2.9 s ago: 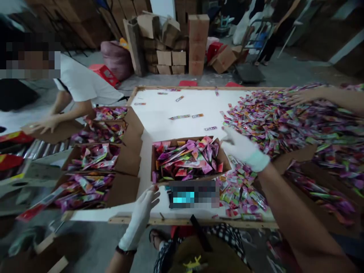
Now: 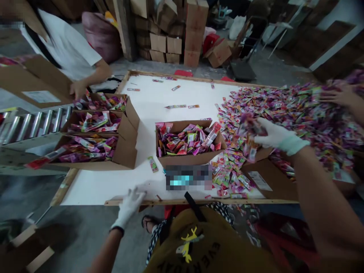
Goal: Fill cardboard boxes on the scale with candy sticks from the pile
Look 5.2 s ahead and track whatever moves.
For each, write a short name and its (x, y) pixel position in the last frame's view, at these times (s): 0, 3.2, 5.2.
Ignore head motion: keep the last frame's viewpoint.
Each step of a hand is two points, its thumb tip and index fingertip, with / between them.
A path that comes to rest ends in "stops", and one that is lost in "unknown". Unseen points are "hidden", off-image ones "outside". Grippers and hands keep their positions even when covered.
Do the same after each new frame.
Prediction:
open cardboard box of candy sticks: (189, 143) (89, 192) (165, 140)
left hand: (143, 192)/(139, 186) (99, 193)/(104, 189) (243, 163)/(240, 165)

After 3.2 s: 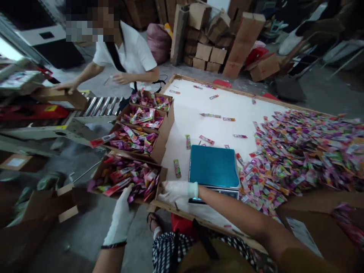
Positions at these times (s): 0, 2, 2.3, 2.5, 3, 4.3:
open cardboard box of candy sticks: (127, 179) (209, 151) stops
open cardboard box of candy sticks: (324, 224) (331, 238) (331, 239) (321, 216) (237, 166) (243, 170)
left hand: (134, 182)/(136, 178) (287, 202)/(281, 202) unknown

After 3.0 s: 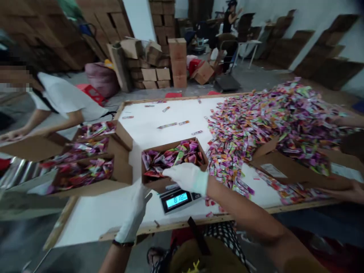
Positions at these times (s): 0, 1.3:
left hand: (145, 187)/(147, 184) (138, 213)/(141, 210)
right hand: (172, 179)/(164, 175) (193, 147)/(184, 142)

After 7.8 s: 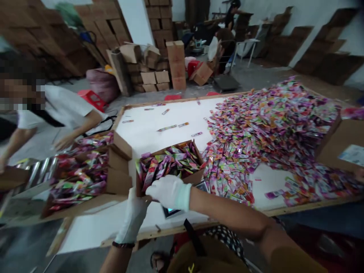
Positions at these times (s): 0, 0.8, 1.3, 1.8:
right hand: (152, 196)/(151, 194) (183, 154)/(179, 152) (179, 138)/(177, 139) (223, 136)/(228, 123)

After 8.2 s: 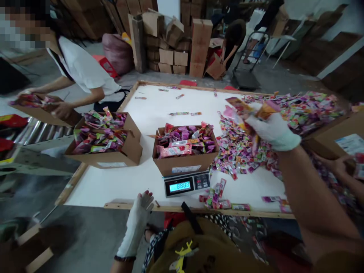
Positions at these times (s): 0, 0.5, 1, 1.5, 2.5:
handful of wrapped candy sticks: (248, 116) (234, 126) (203, 119) (168, 111) (187, 138)
left hand: (140, 196)/(148, 194) (145, 190)/(152, 189) (142, 198)/(148, 196) (148, 196)/(153, 193) (148, 197)/(153, 195)
right hand: (240, 116)/(239, 117) (235, 125)/(237, 127) unknown

